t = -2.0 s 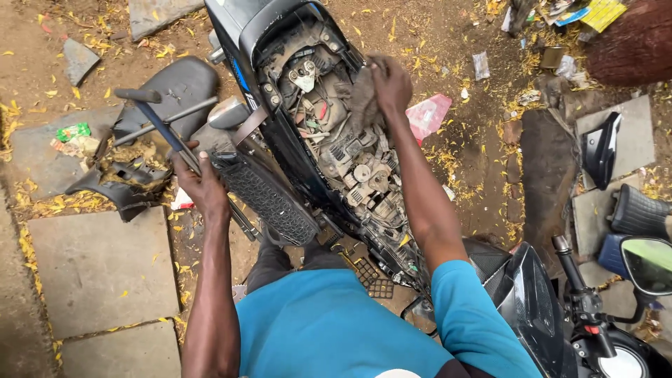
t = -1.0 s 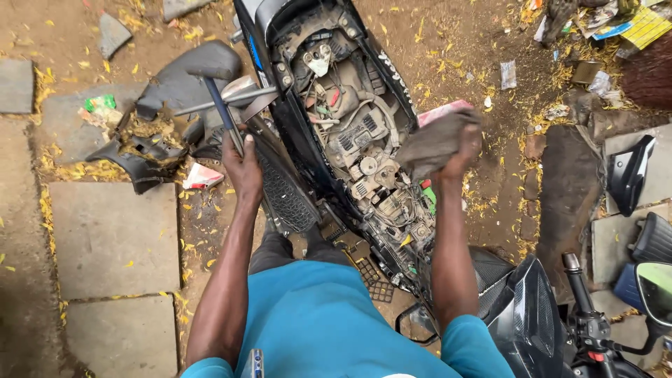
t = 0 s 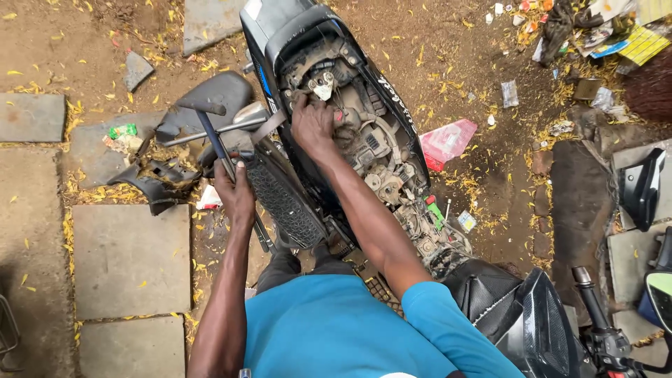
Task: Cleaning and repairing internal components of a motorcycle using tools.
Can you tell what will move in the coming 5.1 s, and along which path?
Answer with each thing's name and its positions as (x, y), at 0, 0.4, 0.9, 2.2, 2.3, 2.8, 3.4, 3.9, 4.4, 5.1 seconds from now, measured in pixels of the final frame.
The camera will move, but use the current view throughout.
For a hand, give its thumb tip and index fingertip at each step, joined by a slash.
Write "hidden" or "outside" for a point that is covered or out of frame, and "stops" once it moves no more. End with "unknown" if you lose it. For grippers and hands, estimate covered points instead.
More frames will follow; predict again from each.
grey-brown cleaning rag: (338, 121) (304, 132) (352, 114) (359, 88) (358, 92) (367, 114) (351, 123) (347, 124) (357, 138) (355, 140)
blue T-handle socket wrench: (223, 155) (218, 160) (217, 153) (236, 142) (233, 143) (246, 148) (239, 152) (222, 152) (220, 153) (227, 155)
silver T-handle socket wrench: (217, 138) (213, 141) (214, 136) (233, 124) (229, 125) (241, 127) (234, 136) (216, 135) (215, 133) (225, 135)
left hand: (241, 165)/(238, 156) (238, 170)/(233, 159) (239, 163)/(234, 154) (256, 150)/(247, 147) (255, 152)/(247, 145) (262, 152)/(257, 144) (257, 161)/(252, 151) (241, 159)/(236, 152) (239, 160)/(233, 150) (247, 162)/(243, 154)
right hand: (303, 117)/(307, 99) (294, 124)/(299, 113) (352, 114)/(352, 108) (357, 104)/(355, 80) (357, 102)/(357, 77) (377, 106)/(377, 93) (358, 88)/(359, 76) (354, 84)/(357, 72) (368, 114)/(370, 109) (364, 110)/(365, 101)

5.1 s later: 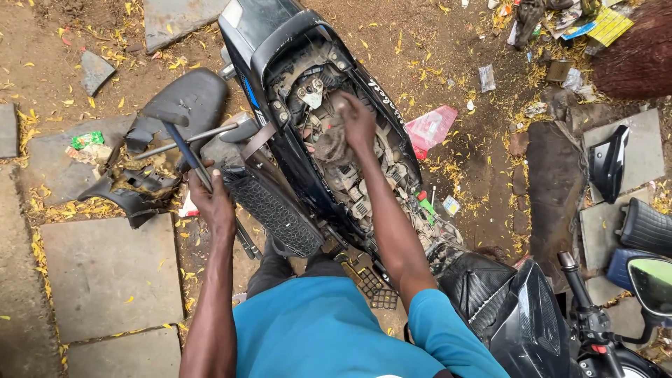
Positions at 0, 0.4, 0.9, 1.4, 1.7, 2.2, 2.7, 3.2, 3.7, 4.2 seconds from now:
grey-brown cleaning rag: (332, 139) (403, 194) hidden hidden hidden hidden (284, 143) (307, 149) stops
blue T-handle socket wrench: (195, 166) (277, 157) (439, 181) (446, 187) (456, 213) (389, 188) (245, 113) (269, 112) (268, 112) (272, 116)
silver T-handle socket wrench: (191, 145) (291, 137) (449, 171) (461, 186) (479, 217) (415, 188) (444, 169) (419, 91) hidden hidden
left hand: (218, 172)/(213, 163) (297, 171)/(295, 165) (442, 208)/(440, 194) (438, 208)/(436, 211) (449, 229)/(446, 216) (390, 203)/(389, 192) (258, 118)/(270, 126) (288, 109)/(288, 115) (285, 107)/(283, 109) (289, 111)/(291, 115)
right hand: (339, 107)/(340, 97) (433, 187)/(434, 168) (420, 215)/(423, 203) (449, 220)/(453, 213) (514, 222)/(487, 204) (419, 201)/(409, 182) (454, 173)/(457, 171) (476, 80)/(479, 88) (455, 67)/(460, 74) unknown

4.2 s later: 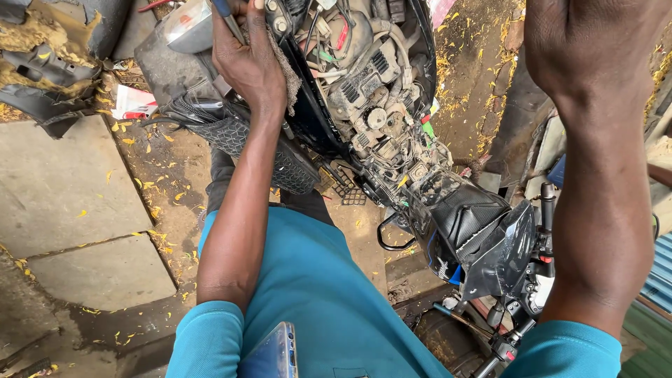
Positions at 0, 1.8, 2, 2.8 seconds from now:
grey-brown cleaning rag: (288, 76) (291, 89) (291, 90) (296, 92)
blue T-handle socket wrench: (227, 15) (231, 25) (231, 27) (239, 32)
left hand: (257, 9)/(259, 14) (264, 22)/(260, 19) (264, 22)/(261, 21) (269, 27)/(267, 28)

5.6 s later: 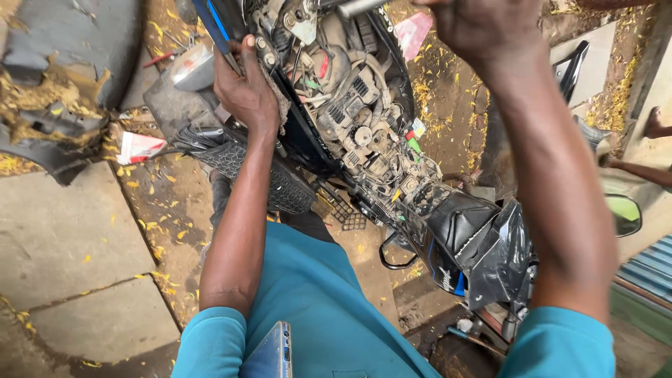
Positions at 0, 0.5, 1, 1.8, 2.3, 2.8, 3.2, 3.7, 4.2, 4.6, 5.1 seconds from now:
blue T-handle socket wrench: (223, 47) (221, 44) (228, 46) (228, 42) (228, 40) (231, 38) (230, 33) (232, 39) (235, 39) (234, 41) (228, 42)
silver T-handle socket wrench: hidden hidden hidden outside outside outside (401, 6) (390, 17) (381, 35) (377, 10) (355, 1)
left hand: (248, 40)/(246, 53) (250, 40)/(246, 43) (254, 39)/(241, 35) (255, 40)/(246, 44) (254, 40)/(253, 47) (259, 39)/(257, 51) stops

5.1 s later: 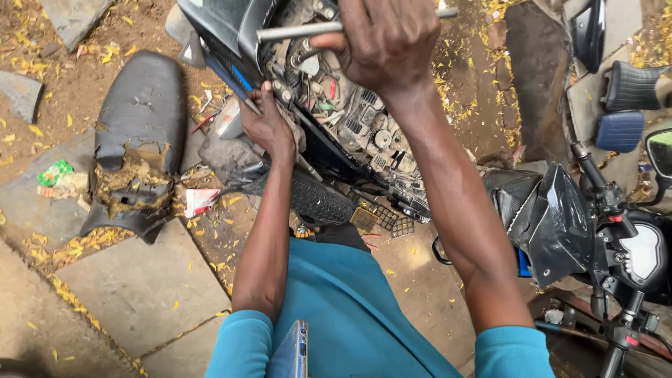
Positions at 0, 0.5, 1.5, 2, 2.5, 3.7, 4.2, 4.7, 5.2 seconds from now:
grey-brown cleaning rag: (296, 132) (294, 141) (296, 138) (282, 134) (278, 139) (282, 164) (293, 158) (291, 162) (286, 169)
blue T-handle socket wrench: (242, 94) (241, 99) (243, 99) (227, 98) (217, 120) (224, 188) (236, 179) (231, 180) (227, 185)
silver T-handle socket wrench: (320, 30) (321, 23) hidden hidden hidden (418, 104) (423, 119) (406, 129) (396, 132)
left hand: (268, 84)/(266, 96) (265, 89)/(264, 100) (264, 87)/(264, 97) (250, 89)/(253, 101) (238, 100)/(244, 109) (218, 165)/(228, 170) (238, 169)/(246, 156) (229, 168)/(247, 160) (227, 176)/(242, 164)

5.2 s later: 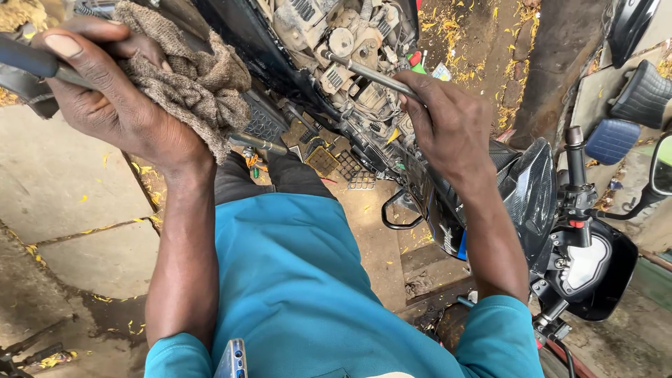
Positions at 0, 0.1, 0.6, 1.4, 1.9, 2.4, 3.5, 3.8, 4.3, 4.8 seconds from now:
grey-brown cleaning rag: (194, 82) (193, 83) (204, 88) (203, 86) (211, 88) (216, 90) (335, 115) (343, 104) (366, 83) (358, 87)
blue T-handle socket wrench: (68, 73) (67, 75) (87, 72) (90, 75) (100, 71) (110, 73) (310, 51) (322, 41) (359, 8) (345, 3)
silver T-handle socket wrench: (383, 80) (379, 78) (369, 80) (369, 65) (370, 64) (371, 65) (400, 73) (406, 69) (428, 55) (443, 53)
left hand: (61, 55)/(117, 49) (59, 55)/(114, 49) (87, 48)/(135, 46) (86, 49)/(139, 53) (96, 47)/(147, 49) (109, 49)/(165, 57) (355, 71)/(350, 60) (368, 54)/(360, 47) (397, 16)/(394, 11) (392, 16)/(387, 15)
right hand: (401, 95)/(400, 74) (399, 95)/(397, 74) (392, 95)/(382, 80) (403, 78)/(391, 62) (407, 75)/(396, 60) (399, 74)/(392, 63) (402, 84)/(429, 68) (407, 81)/(433, 60) (422, 64)/(450, 59) unknown

